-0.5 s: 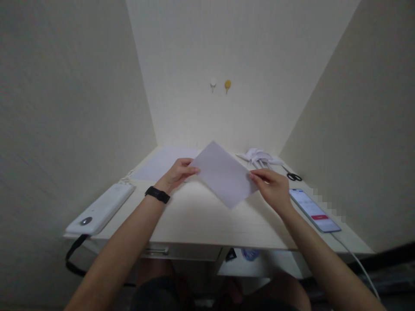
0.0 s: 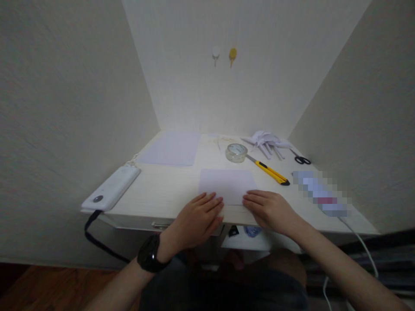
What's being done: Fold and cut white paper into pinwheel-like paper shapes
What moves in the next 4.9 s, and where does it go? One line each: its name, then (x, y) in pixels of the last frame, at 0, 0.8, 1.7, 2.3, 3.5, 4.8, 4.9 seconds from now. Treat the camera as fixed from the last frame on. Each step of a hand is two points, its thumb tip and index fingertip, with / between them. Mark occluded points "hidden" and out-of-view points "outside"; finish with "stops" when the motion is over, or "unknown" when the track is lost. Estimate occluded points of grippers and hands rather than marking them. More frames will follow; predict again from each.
white paper sheet: (228, 187) (220, 183) (220, 183) (220, 183) (220, 183) (215, 187) (215, 187)
yellow utility knife: (268, 171) (268, 171) (268, 171) (265, 167) (233, 158) (255, 166) (255, 171)
left hand: (221, 220)/(230, 208) (211, 217)/(223, 205) (184, 210)/(191, 198) (227, 183)/(223, 165) (228, 184)/(226, 170) (225, 172)/(226, 173) (224, 171)/(226, 171)
right hand: (251, 207)/(241, 204) (255, 202)/(255, 205) (268, 194)/(270, 199) (266, 169)/(272, 172) (232, 161)/(233, 161) (249, 170)/(248, 161) (253, 174)/(250, 166)

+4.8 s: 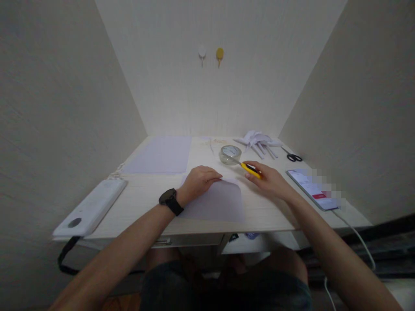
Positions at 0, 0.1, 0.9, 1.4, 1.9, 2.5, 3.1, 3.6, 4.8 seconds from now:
white paper sheet: (213, 199) (213, 199) (209, 195) (207, 193) (205, 192) (207, 189) (207, 193) stops
yellow utility knife: (252, 170) (252, 175) (252, 191) (250, 197) (252, 201) (250, 202) (254, 206) (253, 206) (250, 208)
right hand: (246, 173)/(244, 164) (250, 177)/(246, 169) (250, 193)/(242, 187) (250, 200)/(240, 195) (248, 205)/(240, 198) (246, 206)/(241, 200) (249, 209)/(243, 203) (251, 209)/(245, 205) (250, 208)/(242, 206)

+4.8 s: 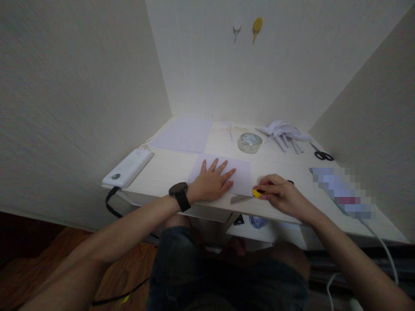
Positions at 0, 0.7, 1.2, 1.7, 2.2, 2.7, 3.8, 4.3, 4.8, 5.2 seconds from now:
white paper sheet: (222, 175) (221, 174) (219, 173) (228, 159) (237, 206) (240, 176) (229, 166) (233, 176) (242, 174) (236, 179)
yellow utility knife: (261, 193) (265, 193) (274, 182) (290, 168) (275, 177) (285, 174) (286, 182) (283, 180) (258, 172) (259, 172)
right hand: (261, 194)/(252, 190) (264, 195)/(255, 191) (273, 185)/(265, 180) (284, 171)/(283, 165) (273, 176)/(271, 175) (280, 175)/(277, 173) (283, 183)/(282, 180) (279, 181)/(278, 177) (255, 174)/(256, 175) (252, 172)/(251, 174)

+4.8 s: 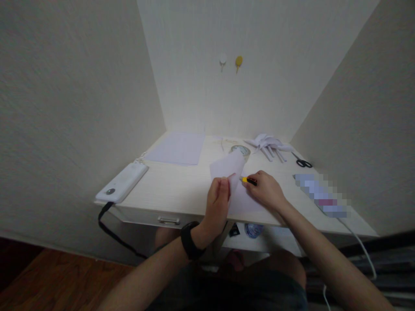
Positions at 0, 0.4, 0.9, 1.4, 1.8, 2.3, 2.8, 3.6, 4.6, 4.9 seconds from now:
white paper sheet: (233, 183) (230, 189) (226, 183) (228, 189) (224, 187) (224, 188) (219, 183) stops
yellow utility knife: (249, 181) (250, 181) (250, 177) (253, 182) (260, 185) (262, 188) (261, 196) (259, 200) (261, 196) (259, 191)
left hand: (222, 178)/(228, 188) (221, 224)/(230, 199) (233, 208)/(226, 191) (230, 203)/(237, 188) (231, 195)/(229, 180) (235, 193)/(234, 180) (234, 190)/(236, 178) (234, 190)/(238, 179) (231, 183)/(231, 169) (228, 178)/(229, 168)
right hand: (247, 183)/(247, 184) (244, 181)/(243, 183) (245, 179)/(242, 179) (252, 185)/(248, 182) (258, 188)/(254, 186) (260, 190)/(256, 188) (258, 199)/(253, 193) (255, 203)/(248, 198) (259, 199)/(251, 196) (257, 193)/(250, 190)

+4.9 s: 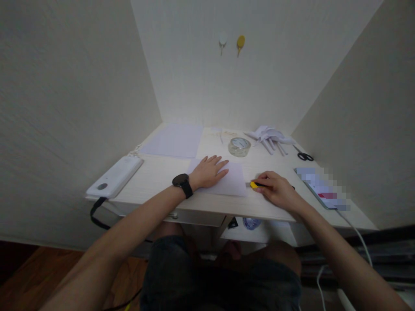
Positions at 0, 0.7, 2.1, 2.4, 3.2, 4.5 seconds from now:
white paper sheet: (217, 177) (221, 175) (225, 176) (226, 176) (223, 180) (224, 181)
yellow utility knife: (259, 185) (253, 182) (273, 185) (270, 184) hidden hidden
left hand: (227, 171)/(228, 162) (224, 156)/(227, 150) (229, 157)/(231, 156) (226, 158)/(228, 157) (214, 184)/(221, 175) (214, 185)/(222, 175)
right hand: (257, 187)/(250, 184) (250, 183)/(244, 181) (246, 189)/(244, 190) (246, 190)/(242, 192) (245, 195)/(239, 196) (248, 195)/(239, 198)

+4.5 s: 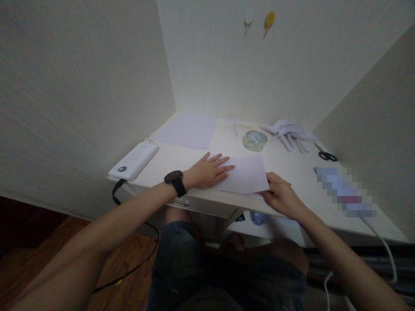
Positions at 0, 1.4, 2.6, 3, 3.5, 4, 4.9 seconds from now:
white paper sheet: (236, 174) (235, 175) (232, 174) (229, 175) (229, 175) (229, 175) (258, 170)
white paper half-sheet: hidden hidden (244, 166) (221, 120) (190, 126) (197, 133) (196, 134)
yellow utility knife: hidden (271, 189) (273, 175) (270, 180) (271, 178) (282, 173) (287, 158)
left hand: (227, 176)/(235, 167) (229, 187)/(235, 170) (236, 178)/(244, 165) (203, 104)/(198, 123) (194, 126)/(188, 130) (199, 131)/(196, 131) (243, 181)/(236, 192)
right hand: (262, 189)/(252, 191) (272, 190)/(264, 188) (273, 178)/(268, 173) (269, 182)/(265, 176) (269, 180)/(267, 175) (285, 178)/(278, 169) (285, 156)/(284, 158)

